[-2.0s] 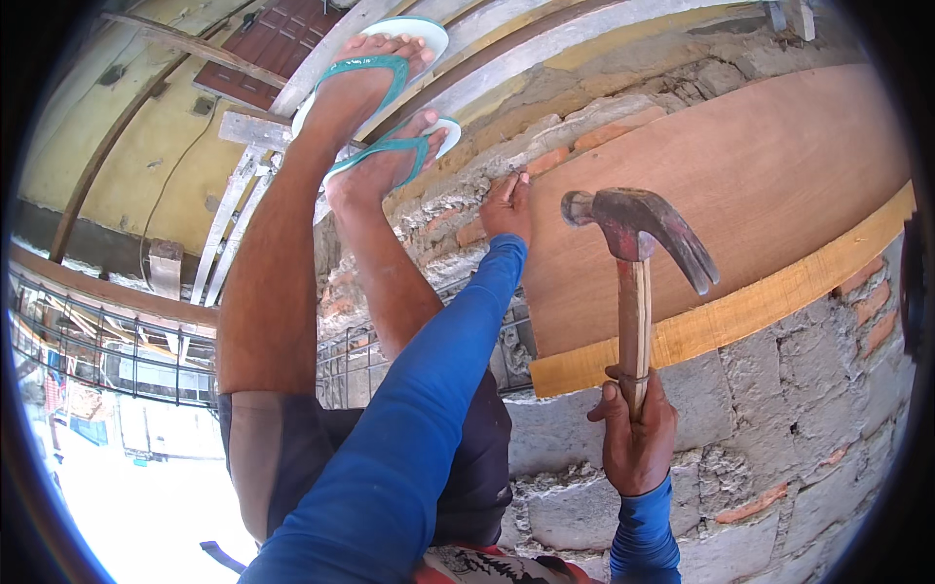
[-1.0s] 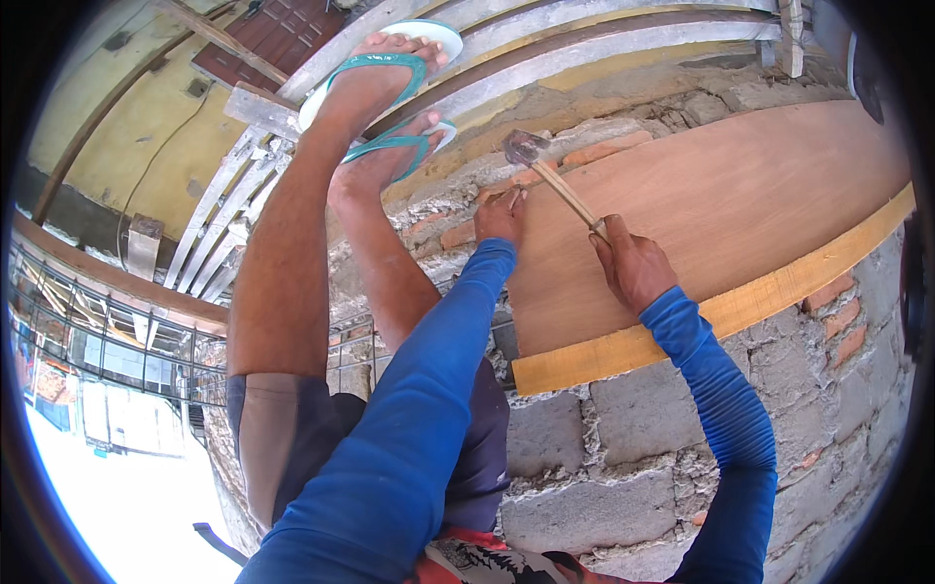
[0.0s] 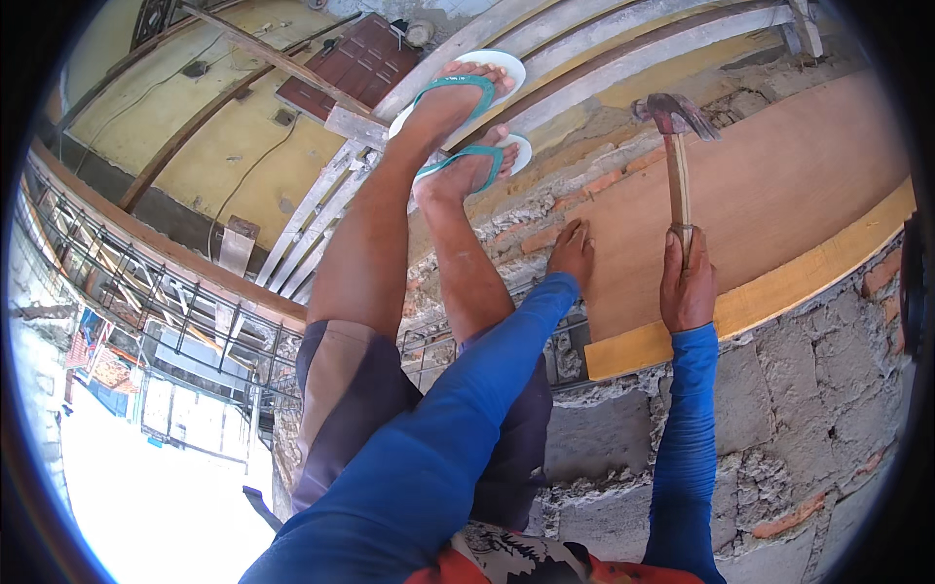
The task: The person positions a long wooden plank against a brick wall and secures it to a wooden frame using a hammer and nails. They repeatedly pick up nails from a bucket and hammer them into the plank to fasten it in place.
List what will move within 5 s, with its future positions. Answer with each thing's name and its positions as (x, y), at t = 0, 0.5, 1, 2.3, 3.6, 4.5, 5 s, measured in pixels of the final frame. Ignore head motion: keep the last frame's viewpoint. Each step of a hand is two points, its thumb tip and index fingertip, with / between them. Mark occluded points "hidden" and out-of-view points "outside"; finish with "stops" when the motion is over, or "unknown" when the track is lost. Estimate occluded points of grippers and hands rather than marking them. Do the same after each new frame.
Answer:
claw hammer with wooden handle: (676, 158) (665, 158) (594, 216) (596, 214) (678, 107) (639, 111) (618, 216)
left hand: (591, 242)/(583, 218) (590, 252)/(579, 218) (587, 271)/(582, 223) (570, 258)/(587, 226) (571, 249)/(576, 216) stops
right hand: (672, 236)/(676, 233) (659, 240)/(669, 231) (580, 278)/(596, 273) (572, 268)/(588, 267) (546, 211)/(562, 211) (564, 221)/(582, 224) (566, 284)/(572, 289)

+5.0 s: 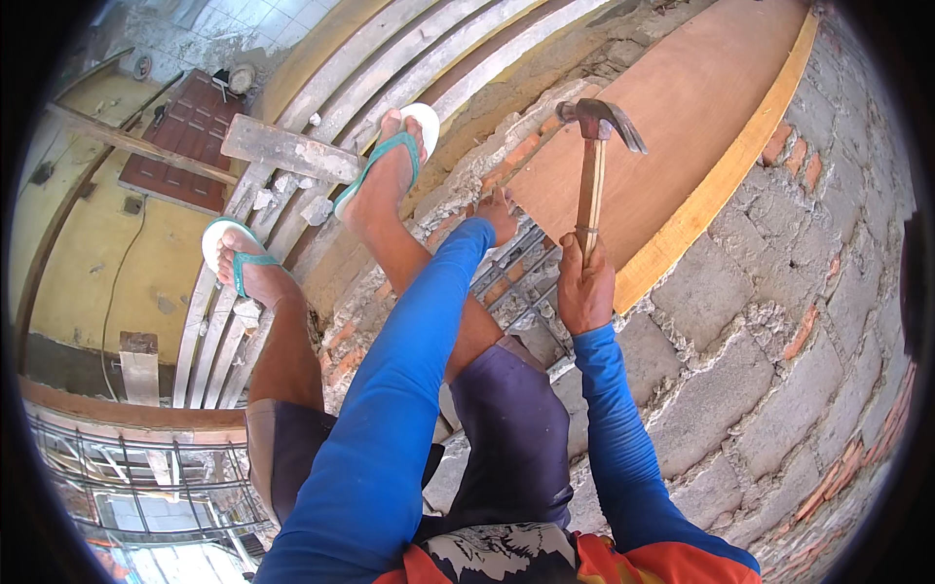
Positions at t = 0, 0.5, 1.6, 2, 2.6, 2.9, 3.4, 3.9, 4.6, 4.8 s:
claw hammer with wooden handle: (593, 161) (687, 387) (655, 451) (651, 445) (658, 435) (649, 428) (664, 410) (650, 405) (637, 398) (638, 397)
left hand: (513, 220)/(503, 192) (600, 244)/(579, 218) (580, 262)/(560, 199) (566, 253)/(551, 183) (539, 250)/(523, 175) (331, 408)/(264, 317) (292, 575)/(229, 520) (202, 563)/(128, 482) outside/(381, 548) outside/(393, 578)
right hand: (569, 239)/(569, 244) (650, 403)/(642, 396) (631, 470)/(651, 454) (628, 466)/(645, 453) (632, 462)/(646, 450) (624, 459)/(641, 445) (633, 451)/(647, 442) (622, 452)/(637, 437) (614, 449)/(625, 441) (615, 452)/(625, 443)

